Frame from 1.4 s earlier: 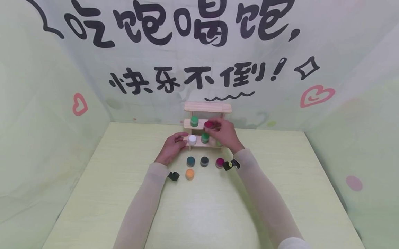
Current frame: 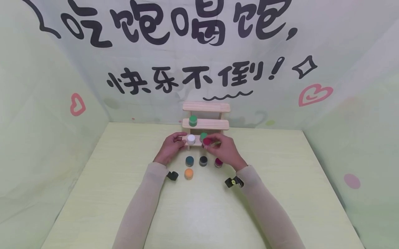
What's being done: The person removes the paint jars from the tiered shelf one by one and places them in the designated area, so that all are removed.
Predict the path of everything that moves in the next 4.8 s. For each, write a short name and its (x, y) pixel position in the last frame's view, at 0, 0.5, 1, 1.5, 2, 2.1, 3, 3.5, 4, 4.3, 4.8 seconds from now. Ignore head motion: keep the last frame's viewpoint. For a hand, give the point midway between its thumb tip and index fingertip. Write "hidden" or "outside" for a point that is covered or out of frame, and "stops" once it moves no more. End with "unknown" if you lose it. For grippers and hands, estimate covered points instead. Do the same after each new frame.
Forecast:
dark red paint jar: (207, 142) (208, 150) (208, 161) (206, 169) (203, 174) stops
right hand: (206, 144) (206, 152) (207, 163) (206, 172) (203, 176) (203, 176) (204, 176) (203, 168) (202, 156) (200, 147) (198, 132)

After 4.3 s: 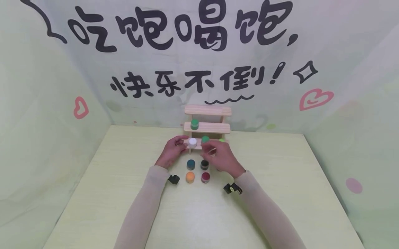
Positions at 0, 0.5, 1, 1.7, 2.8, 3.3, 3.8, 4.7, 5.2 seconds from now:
green paint jar: (195, 124) (195, 124) (195, 124) (195, 123) (199, 128) (206, 133) (210, 142) (216, 156) (220, 164)
right hand: (201, 151) (200, 136) (199, 124) (194, 123) (198, 126) (205, 132) (209, 141) (216, 155) (219, 164)

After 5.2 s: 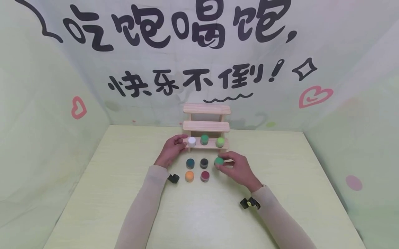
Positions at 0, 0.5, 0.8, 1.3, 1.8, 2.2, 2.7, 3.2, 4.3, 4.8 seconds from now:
green paint jar: (219, 163) (220, 170) (221, 175) stops
right hand: (218, 163) (220, 171) (221, 175) (221, 178) (221, 178) (223, 172) (224, 157) (224, 143) (219, 140) (217, 146)

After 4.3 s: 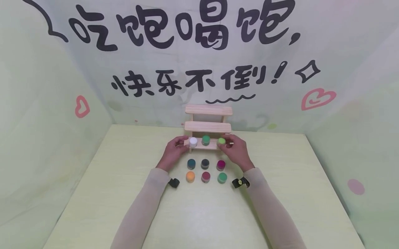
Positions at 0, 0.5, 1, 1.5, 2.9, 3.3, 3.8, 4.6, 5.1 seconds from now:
lime green paint jar: (221, 142) (219, 148) (214, 156) (207, 166) (190, 192) stops
right hand: (221, 141) (218, 147) (214, 155) (206, 167) (189, 194) (188, 194) (189, 191) (196, 174) (203, 157)

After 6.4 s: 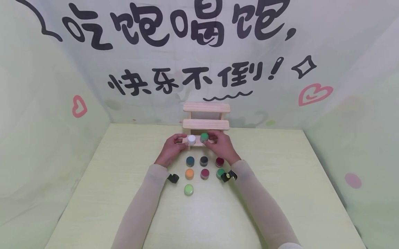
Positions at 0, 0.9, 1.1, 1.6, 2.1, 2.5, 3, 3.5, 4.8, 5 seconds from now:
green paint jar: (204, 138) (206, 140) (207, 141) (210, 145) (212, 154) (212, 162) (211, 167) (208, 174) (205, 190) (205, 190)
right hand: (206, 137) (205, 140) (207, 141) (209, 144) (212, 155) (212, 164) (211, 169) (208, 175) (205, 192) (205, 191)

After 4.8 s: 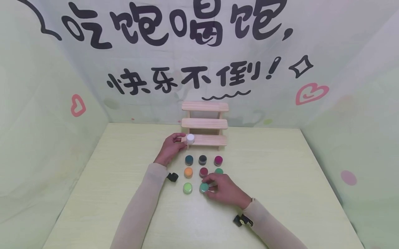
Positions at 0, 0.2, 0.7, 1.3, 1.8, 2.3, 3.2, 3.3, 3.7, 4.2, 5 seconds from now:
white paint jar: (190, 139) (190, 139) (190, 139) (190, 139) (190, 139) (190, 139) (190, 139) (190, 139) (191, 139) (197, 142) (205, 151)
right hand: (203, 190) (203, 189) (204, 187) (204, 165) (202, 155) (199, 143) (191, 137) (191, 138) (191, 140) (196, 142) (205, 153)

